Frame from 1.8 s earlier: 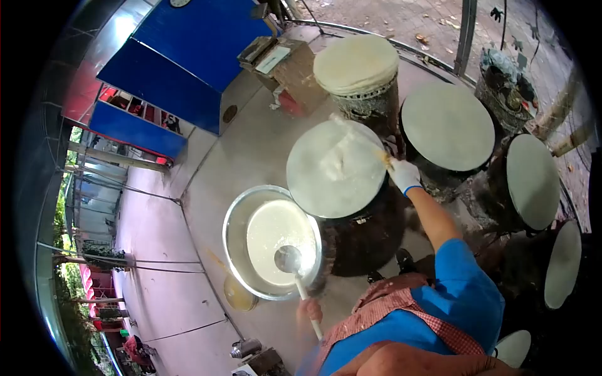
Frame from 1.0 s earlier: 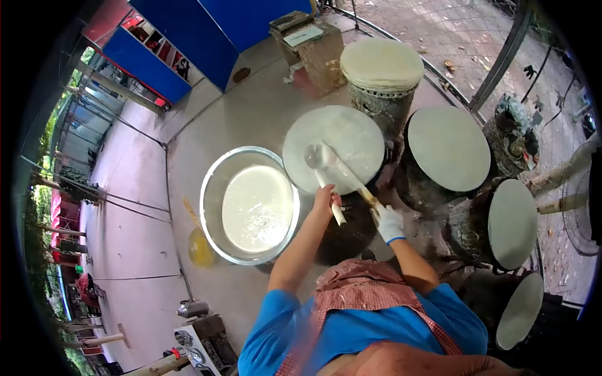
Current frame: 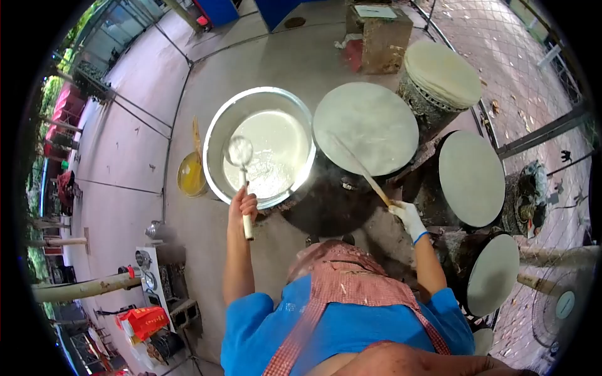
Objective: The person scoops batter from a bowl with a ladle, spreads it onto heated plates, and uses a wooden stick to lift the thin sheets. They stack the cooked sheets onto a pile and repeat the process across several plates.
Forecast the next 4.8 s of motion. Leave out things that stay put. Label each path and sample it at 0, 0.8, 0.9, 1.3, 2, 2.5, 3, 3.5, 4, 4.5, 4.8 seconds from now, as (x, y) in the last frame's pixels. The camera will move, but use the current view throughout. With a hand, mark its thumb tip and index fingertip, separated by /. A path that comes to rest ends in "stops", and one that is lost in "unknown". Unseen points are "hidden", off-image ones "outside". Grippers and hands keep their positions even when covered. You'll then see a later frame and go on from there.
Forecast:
metal ladle with pale handle: (244, 180) (247, 186) (242, 187) (209, 152) (206, 132) (280, 195) (299, 357) outside outside (305, 375) (304, 375)
long flat wooden stick: (363, 171) (263, 176) (259, 172) (248, 174) (253, 168) (289, 255) (264, 352) outside outside outside outside
left hand: (241, 187)/(244, 189) (246, 189)/(246, 192) (242, 191)/(241, 192) (207, 152)/(212, 154) (202, 133)/(206, 137) (273, 184)/(255, 187) (302, 350)/(292, 356) outside outside (305, 364)/outside (305, 364)/outside
right hand: (391, 207)/(390, 201) (284, 185)/(293, 183) (276, 186)/(287, 185) (255, 207)/(269, 202) (257, 210)/(271, 210) (263, 289)/(272, 290) (230, 347)/(233, 348) (214, 370)/(214, 373) (224, 374)/(223, 374) outside (242, 375)/(242, 375)

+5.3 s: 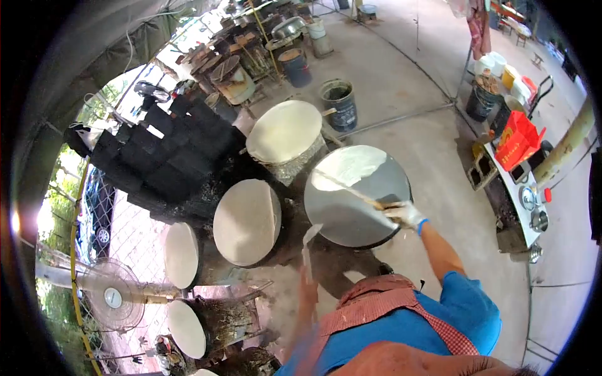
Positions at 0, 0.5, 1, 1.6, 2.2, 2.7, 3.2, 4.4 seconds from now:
metal ladle with pale handle: (307, 262) (309, 286) (312, 291) (307, 309) (308, 313) (301, 320) (294, 333) (330, 301)
long flat wooden stick: (353, 191) (361, 169) (355, 203) (363, 194) (340, 206) (378, 232) (355, 256) (389, 240)
left hand: (316, 281)/(303, 267) (325, 304)/(309, 294) (328, 305)/(316, 298) (325, 323)/(310, 314) (328, 325)/(314, 318) (310, 335)/(299, 323) (296, 346)/(301, 354) (333, 320)/(336, 324)
right hand: (387, 213)/(384, 208) (389, 183)/(386, 181) (399, 208)/(396, 208) (399, 189)/(396, 191) (381, 187)/(377, 186) (418, 273)/(418, 264) (377, 282)/(378, 274) (412, 265)/(412, 253)

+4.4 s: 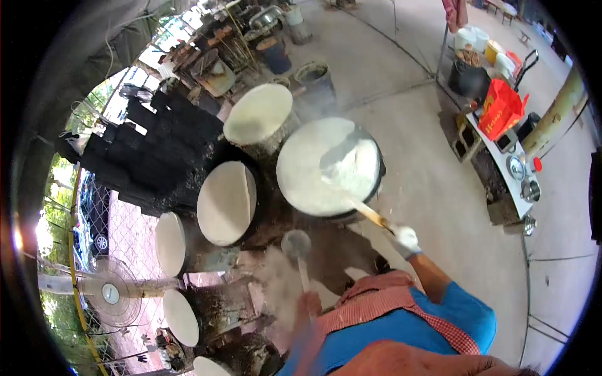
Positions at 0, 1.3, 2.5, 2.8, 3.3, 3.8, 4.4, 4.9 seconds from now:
metal ladle with pale handle: (302, 271) (281, 271) (282, 257) (268, 270) (241, 318) (213, 320) (199, 320) (197, 324)
long flat wooden stick: (359, 207) (352, 177) (309, 215) (273, 217) (204, 250) (156, 224) (147, 219) (159, 225)
left hand: (306, 290)/(309, 295) (287, 281)/(284, 289) (285, 266)/(287, 258) (273, 280)/(275, 273) (247, 327)/(246, 320) (219, 327)/(217, 320) (203, 326)/(201, 319) (200, 331)/(201, 324)
right hand: (386, 232)/(385, 219) (376, 190)/(376, 184) (355, 247)/(356, 232) (317, 234)/(318, 222) (233, 248)/(233, 239) (177, 237)/(182, 233) (166, 236)/(172, 235) (172, 250)/(178, 248)

